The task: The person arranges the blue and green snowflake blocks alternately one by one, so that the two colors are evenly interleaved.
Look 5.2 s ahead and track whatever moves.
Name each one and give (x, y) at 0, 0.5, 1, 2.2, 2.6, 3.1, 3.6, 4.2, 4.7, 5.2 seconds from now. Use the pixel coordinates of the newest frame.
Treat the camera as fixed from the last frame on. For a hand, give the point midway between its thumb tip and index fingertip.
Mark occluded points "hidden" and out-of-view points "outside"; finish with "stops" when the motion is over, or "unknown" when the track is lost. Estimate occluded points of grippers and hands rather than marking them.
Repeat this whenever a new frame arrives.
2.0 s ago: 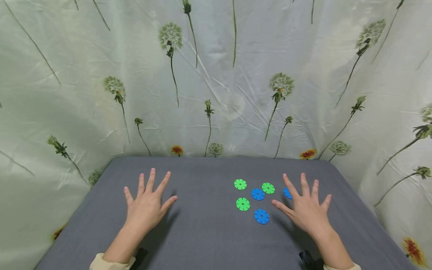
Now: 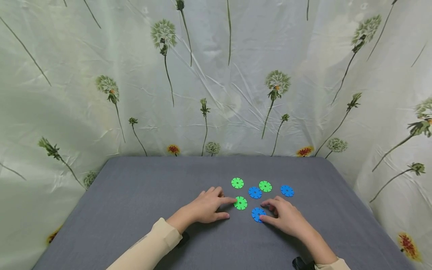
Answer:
green snowflake block: (240, 203) (238, 203) (238, 203) (236, 199) (235, 198) (233, 198) (233, 200) (219, 194) (183, 182) (170, 187)
left hand: (231, 211) (230, 211) (237, 204) (236, 202) (235, 201) (234, 201) (234, 203) (219, 197) (183, 186) (170, 190)

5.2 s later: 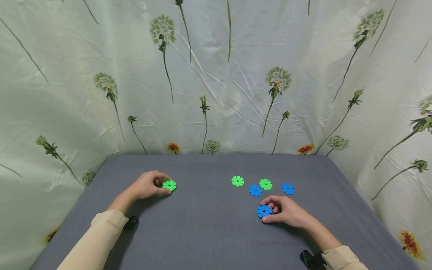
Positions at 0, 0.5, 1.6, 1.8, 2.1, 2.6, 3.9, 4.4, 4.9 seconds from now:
blue snowflake block: (265, 212) (264, 212) (265, 213) (262, 210) (246, 205) (223, 197) (190, 183) (188, 184) (186, 186)
right hand: (260, 214) (260, 213) (262, 215) (259, 212) (244, 208) (219, 200) (186, 185) (183, 186) (182, 188)

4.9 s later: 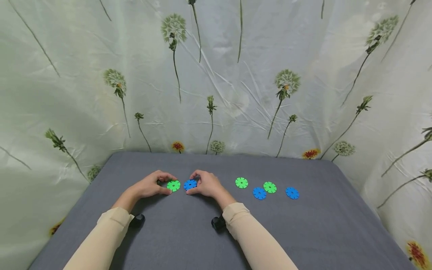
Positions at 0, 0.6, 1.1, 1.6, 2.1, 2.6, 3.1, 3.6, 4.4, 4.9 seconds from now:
left hand: (172, 188) (172, 188) (172, 188) (172, 189) (172, 189) (173, 189) (177, 186) (185, 187) (190, 189) (190, 189)
right hand: (186, 187) (185, 189) (184, 189) (184, 189) (185, 189) (194, 187) (215, 178) (230, 177) (241, 182) (242, 183)

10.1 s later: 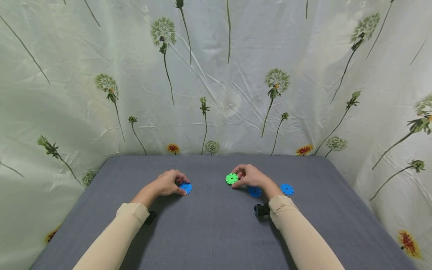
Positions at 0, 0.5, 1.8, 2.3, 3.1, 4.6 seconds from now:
green snowflake block: (232, 178) (225, 180) (211, 183) (205, 186) (202, 188) (202, 189)
right hand: (230, 182) (223, 182) (209, 186) (203, 189) stops

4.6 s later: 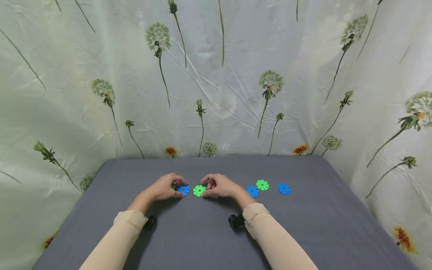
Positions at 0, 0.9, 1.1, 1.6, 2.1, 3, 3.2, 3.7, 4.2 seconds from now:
left hand: (184, 193) (191, 190) (193, 190) (198, 190) stops
right hand: (199, 191) (228, 183) (232, 181) (245, 184) (252, 192) (252, 192) stops

